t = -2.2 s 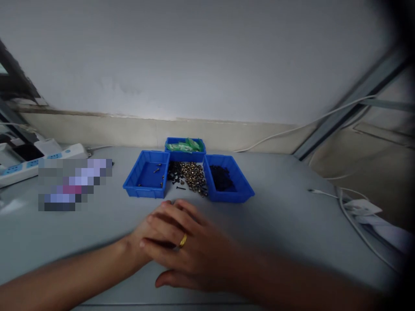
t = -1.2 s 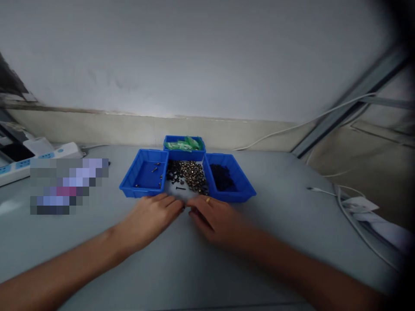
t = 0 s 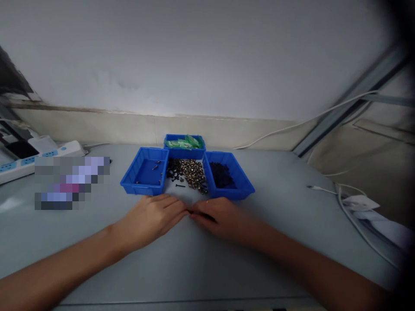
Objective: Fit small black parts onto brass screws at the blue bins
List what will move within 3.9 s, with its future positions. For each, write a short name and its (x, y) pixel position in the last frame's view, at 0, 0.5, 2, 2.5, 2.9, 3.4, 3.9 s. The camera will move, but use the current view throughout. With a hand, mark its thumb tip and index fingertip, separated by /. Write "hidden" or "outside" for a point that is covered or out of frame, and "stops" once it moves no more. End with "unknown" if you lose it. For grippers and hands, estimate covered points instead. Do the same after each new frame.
thin black screw: (190, 211) (189, 210) (188, 212) (189, 205) (191, 200) hidden hidden
left hand: (186, 215)/(182, 215) (185, 215)/(179, 219) (186, 217)/(184, 219) (183, 209)/(179, 214) (181, 207)/(177, 208) (176, 202)/(177, 186) (176, 202)/(177, 192)
right hand: (193, 216)/(193, 221) (196, 215)/(193, 214) (193, 220)/(190, 214) (199, 215)/(192, 209) (213, 204)/(196, 206) (224, 180)/(209, 174) (196, 218)/(188, 216)

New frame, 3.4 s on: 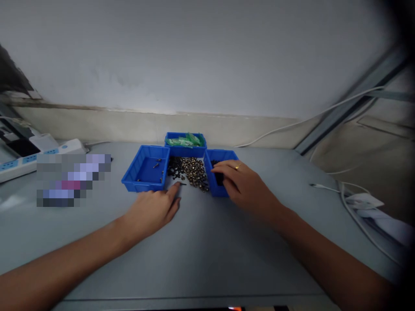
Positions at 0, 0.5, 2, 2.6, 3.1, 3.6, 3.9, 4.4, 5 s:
thin black screw: (182, 184) (181, 188) (191, 206) (191, 208) stops
left hand: (177, 200)/(178, 184) (177, 200)/(178, 190) (186, 212)/(182, 212) (186, 214)/(182, 216) (184, 213)/(180, 214) (188, 217)/(191, 215) (184, 215)/(188, 213) (187, 213)/(183, 212) (188, 222)/(190, 221)
right hand: (226, 178)/(210, 172) (197, 216)/(189, 214) (199, 209)/(198, 212) (198, 211)/(196, 212) (197, 212)/(195, 213) (196, 216)/(195, 220) (197, 214)/(195, 214) (197, 210)/(196, 211) (196, 218)/(198, 222)

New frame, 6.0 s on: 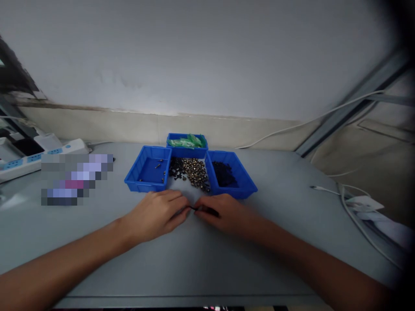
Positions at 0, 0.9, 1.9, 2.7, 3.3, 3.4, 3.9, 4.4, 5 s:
left hand: (188, 210)/(184, 211) (188, 213)/(183, 216) (188, 212)/(182, 214) (189, 215)/(186, 216) (189, 215)/(182, 216) (189, 213)/(183, 213) (192, 219)/(188, 218) (186, 215)/(185, 214) (178, 211)/(176, 211)

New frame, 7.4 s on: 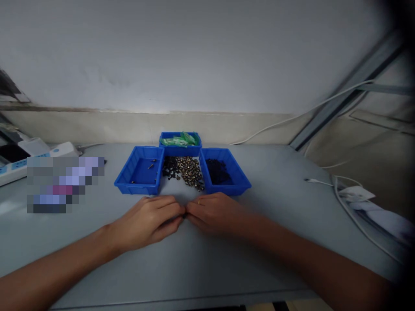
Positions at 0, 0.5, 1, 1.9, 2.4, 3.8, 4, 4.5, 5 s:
left hand: (180, 218)/(182, 219) (180, 216)/(175, 219) (179, 215)/(177, 216) (179, 220)/(173, 222) (177, 223)/(170, 223) (182, 221)/(182, 221) (180, 222)/(181, 222) (181, 217)/(178, 218) (179, 214)/(171, 216)
right hand: (191, 213)/(194, 217) (188, 214)/(194, 214) (191, 213)/(194, 215) (186, 222)/(193, 220) (187, 223)/(194, 222) (189, 218)/(193, 220) (187, 220)/(194, 218) (188, 213)/(195, 215) (190, 212)/(193, 213)

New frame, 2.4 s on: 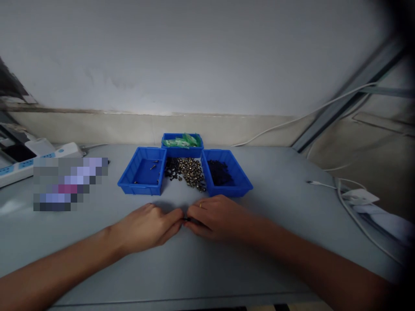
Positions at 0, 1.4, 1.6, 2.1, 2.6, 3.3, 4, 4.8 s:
thin black screw: (185, 219) hidden hidden hidden (184, 210) (185, 210) (185, 216) (187, 216)
left hand: (179, 223)/(172, 224) (184, 222)/(184, 221) (182, 222)/(183, 222) (183, 217)/(180, 219) (181, 214)/(173, 217) (179, 215)/(176, 214) (181, 222)/(175, 226) (183, 220)/(181, 221)
right hand: (189, 224)/(196, 223) (191, 219)/(195, 221) (188, 221)/(195, 219) (190, 214)/(196, 216) (192, 213)/(195, 213) (194, 212)/(195, 213) (189, 221)/(195, 222) (193, 216)/(196, 219)

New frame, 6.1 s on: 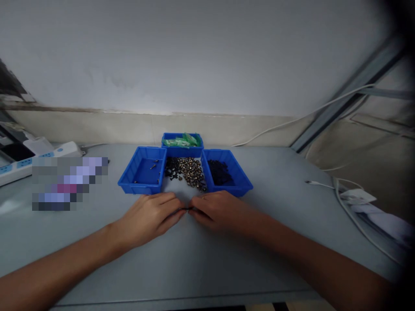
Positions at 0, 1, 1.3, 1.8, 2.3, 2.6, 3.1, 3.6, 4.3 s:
thin black screw: (187, 208) (186, 217) (186, 209) (186, 208) (186, 207) (187, 206) (186, 204) (187, 207) (188, 211)
left hand: (183, 213)/(179, 215) (182, 218)/(177, 221) (181, 213)/(174, 218) (185, 228)/(185, 230) (182, 212)/(175, 217) (182, 212)/(178, 215) (180, 210)/(176, 212) (184, 219)/(179, 219) (182, 215)/(177, 221)
right hand: (194, 213)/(198, 214) (191, 225)/(193, 220) (194, 213)/(195, 213) (193, 221)/(197, 225) (196, 211)/(197, 212) (192, 213)/(190, 207) (193, 207)/(197, 209) (193, 214)/(196, 219) (189, 217)/(193, 214)

